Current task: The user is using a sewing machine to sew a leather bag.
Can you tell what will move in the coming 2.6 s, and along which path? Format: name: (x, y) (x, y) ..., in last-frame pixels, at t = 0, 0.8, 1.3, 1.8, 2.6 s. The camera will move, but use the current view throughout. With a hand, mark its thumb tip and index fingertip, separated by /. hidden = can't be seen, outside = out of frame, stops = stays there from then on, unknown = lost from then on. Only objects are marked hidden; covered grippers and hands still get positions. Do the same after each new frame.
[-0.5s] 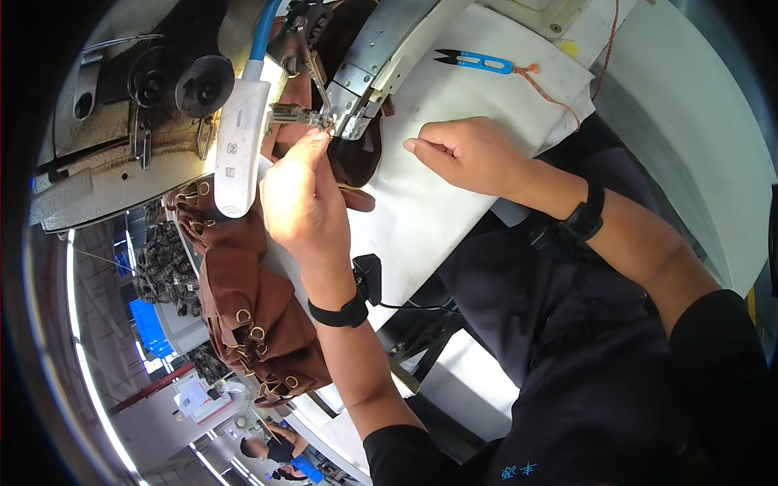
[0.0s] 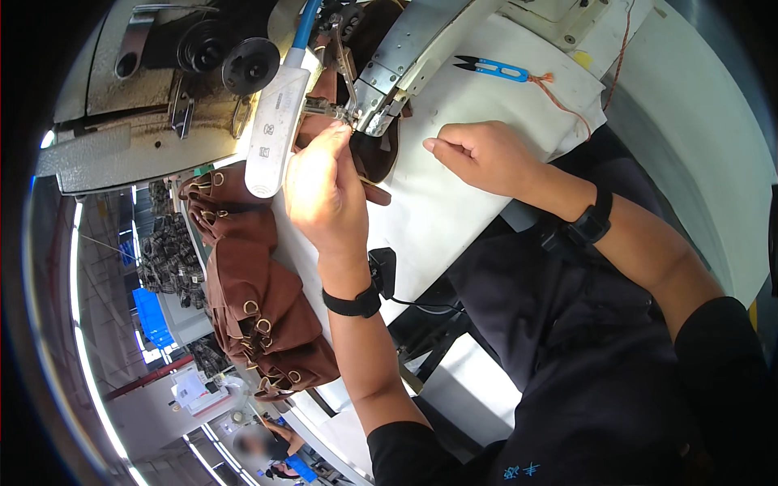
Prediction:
brown leather bag with gold zipper: (355, 146) (342, 137) (331, 137) (317, 168) (369, 238)
left hand: (341, 141)/(344, 130) (336, 151)/(331, 134) (290, 143)/(292, 107) (308, 205)/(302, 188) (284, 198)/(296, 179)
right hand: (432, 148)/(461, 160) outside (353, 92)/(371, 109) (366, 91)/(359, 94) (394, 236)/(403, 233)

